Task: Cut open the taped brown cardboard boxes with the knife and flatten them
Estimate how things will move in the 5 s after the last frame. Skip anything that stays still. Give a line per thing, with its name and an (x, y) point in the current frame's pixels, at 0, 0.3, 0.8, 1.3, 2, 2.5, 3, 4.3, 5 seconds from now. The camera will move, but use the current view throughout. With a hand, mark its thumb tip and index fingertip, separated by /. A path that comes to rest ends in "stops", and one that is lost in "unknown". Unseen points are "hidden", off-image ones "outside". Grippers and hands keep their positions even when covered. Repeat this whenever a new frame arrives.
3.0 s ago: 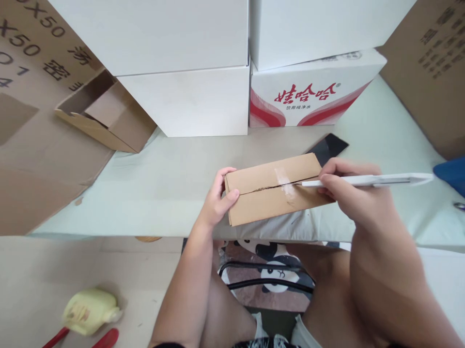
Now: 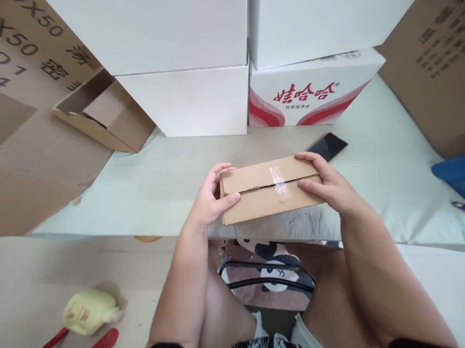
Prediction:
white utility knife: hidden hidden hidden hidden (358, 147) (362, 172) (354, 177) (347, 156) hidden
left hand: (242, 196)/(230, 168) (240, 189)/(234, 175) (238, 184)/(231, 172) (235, 186)/(228, 173) (238, 192)/(231, 176) (238, 192)/(231, 175) (240, 192)/(232, 175) (237, 190)/(230, 174) (235, 189)/(228, 174)
right hand: (296, 181)/(294, 157) (295, 181)/(295, 153) (310, 162)/(301, 153) (299, 178)/(294, 174) (354, 145)/(364, 142) (384, 138)/(329, 171) (326, 166)/(323, 182) (325, 157)/(331, 156) (306, 163)/(302, 167)

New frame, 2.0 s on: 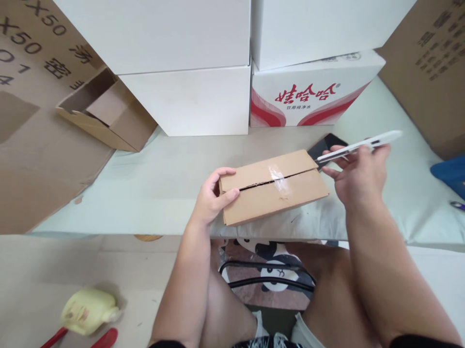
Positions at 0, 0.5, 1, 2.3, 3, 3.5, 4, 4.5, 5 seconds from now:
white utility knife: (359, 147) (364, 170) (356, 176) (348, 156) hidden hidden hidden hidden hidden
right hand: (355, 145)/(365, 142) (386, 137)/(331, 170) (328, 165)/(325, 181) (326, 157)/(332, 156) (308, 162)/(303, 167) (319, 167)/(318, 181) (305, 169)/(302, 172) (303, 170)/(302, 174) (303, 171)/(297, 172)

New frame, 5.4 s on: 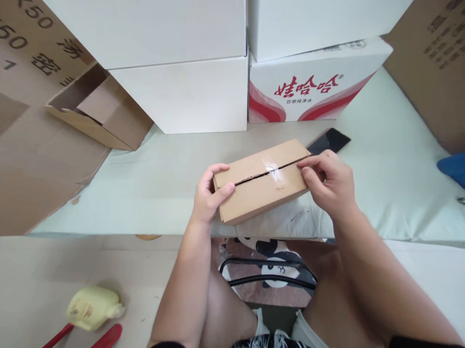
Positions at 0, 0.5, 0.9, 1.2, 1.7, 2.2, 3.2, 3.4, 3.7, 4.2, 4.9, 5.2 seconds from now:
white utility knife: hidden hidden hidden hidden hidden hidden hidden hidden (324, 187) (331, 178) (348, 157) (357, 156)
right hand: (304, 169)/(297, 169) (304, 168)/(297, 169) (305, 169)/(298, 170) (305, 168)/(298, 170) (306, 168)/(299, 169) (306, 167)/(299, 170) (313, 172)/(304, 171) (311, 171)/(301, 171) (333, 155)/(327, 151) (302, 178)/(300, 173) (348, 144)/(372, 130) (353, 141)/(352, 144)

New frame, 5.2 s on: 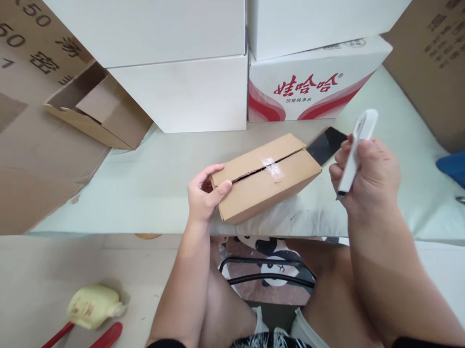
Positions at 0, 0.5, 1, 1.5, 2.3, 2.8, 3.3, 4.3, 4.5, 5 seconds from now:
white utility knife: (356, 155) (350, 164) (339, 175) (382, 170) (306, 194) stops
right hand: (352, 140)/(351, 143) (336, 156)/(354, 163) (320, 167)/(323, 175) (369, 158)/(369, 168) (305, 158)/(299, 165) (308, 164)/(303, 154) (310, 169)/(302, 157) (296, 170)/(297, 161) (298, 170)/(296, 158) (311, 156)/(304, 158)

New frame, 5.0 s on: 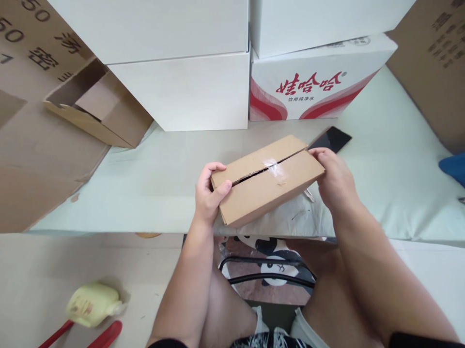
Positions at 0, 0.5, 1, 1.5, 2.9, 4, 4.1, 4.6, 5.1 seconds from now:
right hand: (313, 156)/(306, 157) (300, 164)/(298, 163) (298, 165)/(295, 162) (298, 167)/(294, 166) (298, 166)/(292, 164) (299, 164)/(292, 163) (298, 164)/(291, 164) (301, 166)/(295, 168) (295, 180)/(294, 164)

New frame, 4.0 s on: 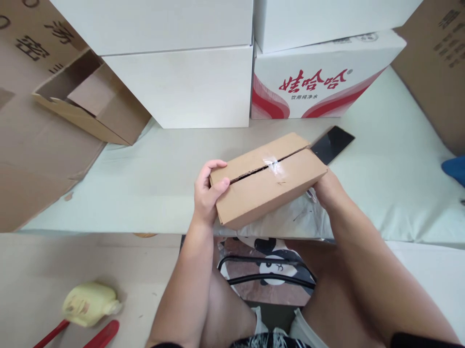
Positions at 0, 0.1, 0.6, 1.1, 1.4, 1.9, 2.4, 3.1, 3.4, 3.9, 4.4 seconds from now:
white utility knife: (310, 193) (310, 193) (310, 193) hidden hidden hidden (395, 130) (358, 156) (356, 158) (356, 159) (376, 154)
left hand: (231, 178)/(222, 168) (231, 178)/(222, 168) (232, 178)/(222, 168) (232, 179)/(223, 168) (231, 178)/(223, 168) (232, 178)/(223, 168) (233, 180)/(224, 169) (243, 187)/(233, 172) stops
right hand: (302, 163)/(294, 162) (301, 164)/(293, 164) (304, 166)/(298, 167) (296, 180)/(296, 163) (302, 176)/(305, 159) (304, 188)/(304, 188) (354, 146)/(367, 147) (303, 173)/(312, 167) (300, 173)/(310, 169) (303, 170)/(315, 169) (314, 163)/(325, 166)

